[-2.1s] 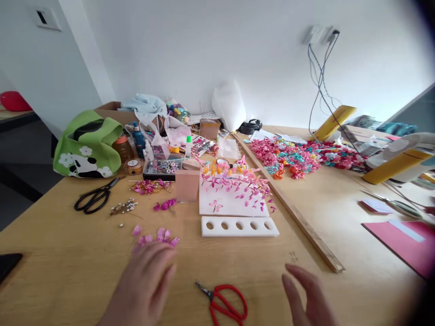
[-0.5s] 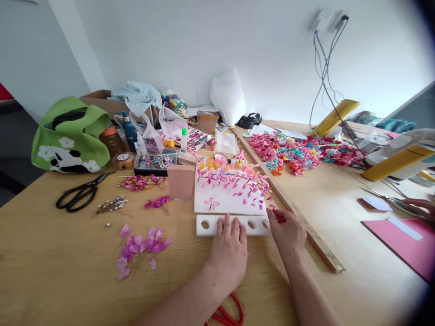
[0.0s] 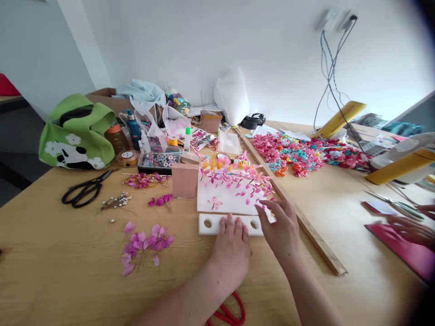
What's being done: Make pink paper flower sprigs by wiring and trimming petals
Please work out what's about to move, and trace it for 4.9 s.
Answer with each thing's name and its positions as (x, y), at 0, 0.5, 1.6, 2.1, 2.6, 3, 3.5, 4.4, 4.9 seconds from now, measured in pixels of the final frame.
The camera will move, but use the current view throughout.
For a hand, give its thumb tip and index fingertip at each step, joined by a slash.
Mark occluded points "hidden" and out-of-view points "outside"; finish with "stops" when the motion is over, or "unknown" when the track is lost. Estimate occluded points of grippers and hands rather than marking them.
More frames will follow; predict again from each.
small bunch of wired pink paper petals: (263, 206) (256, 204) (254, 227) (252, 229) (250, 232) (248, 225) (247, 230) (251, 222) (244, 218)
left hand: (251, 248)/(246, 227) (250, 248)/(246, 227) (252, 233)/(255, 235) (254, 231)/(255, 234) (249, 232)/(249, 239) (244, 227)/(247, 232) (243, 230)/(247, 233) (256, 221)/(254, 227) (248, 221)/(247, 227)
right hand: (260, 207)/(260, 204) (247, 199)/(248, 202) (257, 227)/(260, 225) (255, 229)/(252, 221) (251, 231)/(250, 235) (257, 222)/(254, 217) (259, 209)/(254, 207) (256, 227)/(251, 227) (258, 206)/(253, 201)

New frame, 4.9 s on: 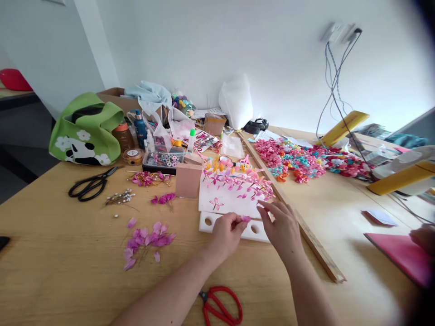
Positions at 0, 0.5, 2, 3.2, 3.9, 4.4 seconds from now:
small bunch of wired pink paper petals: (245, 219) (240, 217) (247, 228) (246, 227) (237, 215) (237, 216)
left hand: (249, 223)/(248, 228) (239, 219)/(243, 224) (255, 230)/(249, 235) (254, 228)/(249, 234) (240, 215)/(241, 221) (242, 217)/(243, 225)
right hand: (259, 208)/(254, 203) (261, 200)/(253, 197) (253, 227)/(249, 217) (250, 219)/(251, 234) (274, 182)/(270, 180) (238, 214)/(234, 206)

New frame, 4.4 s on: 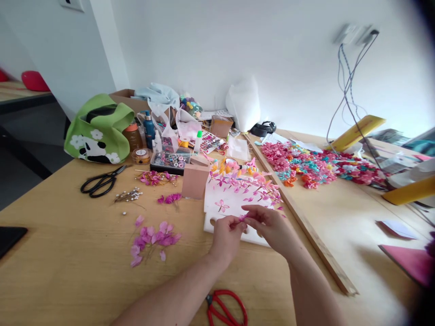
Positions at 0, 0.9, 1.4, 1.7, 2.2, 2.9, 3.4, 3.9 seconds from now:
small bunch of wired pink paper petals: (243, 219) (247, 221) (247, 223) (248, 225) (251, 218) (250, 222) (248, 230) (247, 228)
left hand: (249, 220)/(249, 229) (248, 225)/(251, 230) (247, 226)/(249, 228) (249, 228)/(250, 231) (258, 220)/(257, 223) (254, 225)/(255, 232) (240, 234)/(246, 231) (237, 232)/(245, 223)
right hand: (245, 217)/(241, 209) (279, 198)/(276, 197) (255, 191)/(259, 189) (258, 191)/(261, 191) (267, 222)/(269, 232) (256, 209)/(258, 223) (247, 189)/(250, 185) (252, 188)/(254, 193)

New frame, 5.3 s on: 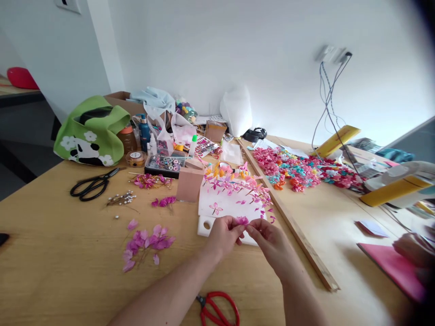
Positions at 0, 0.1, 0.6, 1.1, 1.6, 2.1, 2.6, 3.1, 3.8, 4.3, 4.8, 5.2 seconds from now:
small bunch of wired pink paper petals: (242, 221) (241, 222) (244, 227) (244, 228) (243, 232) (242, 219) (243, 224) (242, 230) (239, 217) (242, 234) (241, 230) (242, 228)
left hand: (250, 224)/(244, 230) (248, 227)/(243, 231) (252, 231)/(248, 235) (242, 230)/(246, 233) (239, 233)/(243, 236) (248, 220)/(246, 224) (254, 228)/(250, 235) (235, 232)/(242, 232) (247, 219)/(246, 224) (254, 243)/(248, 242) (239, 233)/(242, 234) (239, 230)/(245, 237)
right hand: (247, 224)/(247, 231) (245, 225)/(246, 232) (251, 230)/(250, 239) (270, 202)/(272, 207) (264, 201)/(268, 204) (260, 226)/(261, 237) (252, 220)/(254, 233) (254, 196)/(258, 202) (265, 231)/(263, 239) (247, 235)/(249, 247) (245, 202)/(239, 197) (240, 203)/(236, 203)

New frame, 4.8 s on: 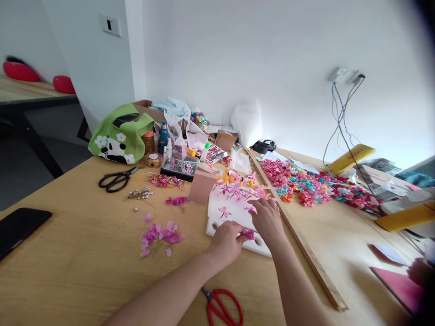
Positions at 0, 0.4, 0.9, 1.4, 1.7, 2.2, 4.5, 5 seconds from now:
small bunch of wired pink paper petals: (248, 234) (249, 232) (249, 227) (208, 227) (212, 241) (209, 240) (207, 240) (202, 232)
left hand: (247, 236)/(249, 237) (245, 234)/(251, 241) (247, 227)/(249, 231) (217, 229)/(217, 231) (208, 242)/(212, 248) (206, 241)/(211, 249) (203, 245)/(207, 242) (202, 236)/(206, 236)
right hand: (252, 208)/(247, 203) (248, 209)/(244, 208) (274, 221)/(269, 218) (227, 246)/(225, 257) (212, 255)/(210, 268) (206, 252)/(205, 266) unknown

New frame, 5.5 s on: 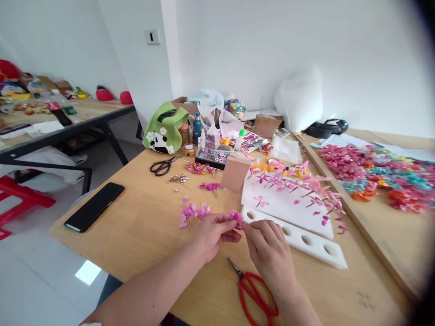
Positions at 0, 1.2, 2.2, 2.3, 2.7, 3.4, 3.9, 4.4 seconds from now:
small bunch of wired pink paper petals: (235, 218) (243, 235) (244, 237) (245, 238) (245, 243) (244, 257) (186, 221) (152, 206)
left hand: (242, 222)/(242, 224) (251, 237)/(247, 245) (243, 238)/(246, 245) (242, 239)/(245, 244) (247, 247)/(244, 254) (243, 258)/(249, 271) (188, 227)/(186, 238) (154, 210)/(157, 217)
right hand: (251, 231)/(240, 228) (241, 231)/(240, 234) (244, 227)/(249, 232) (254, 221)/(261, 227) (236, 231)/(243, 246) (236, 227)/(249, 250) (227, 251)/(234, 261) (235, 253)/(240, 263)

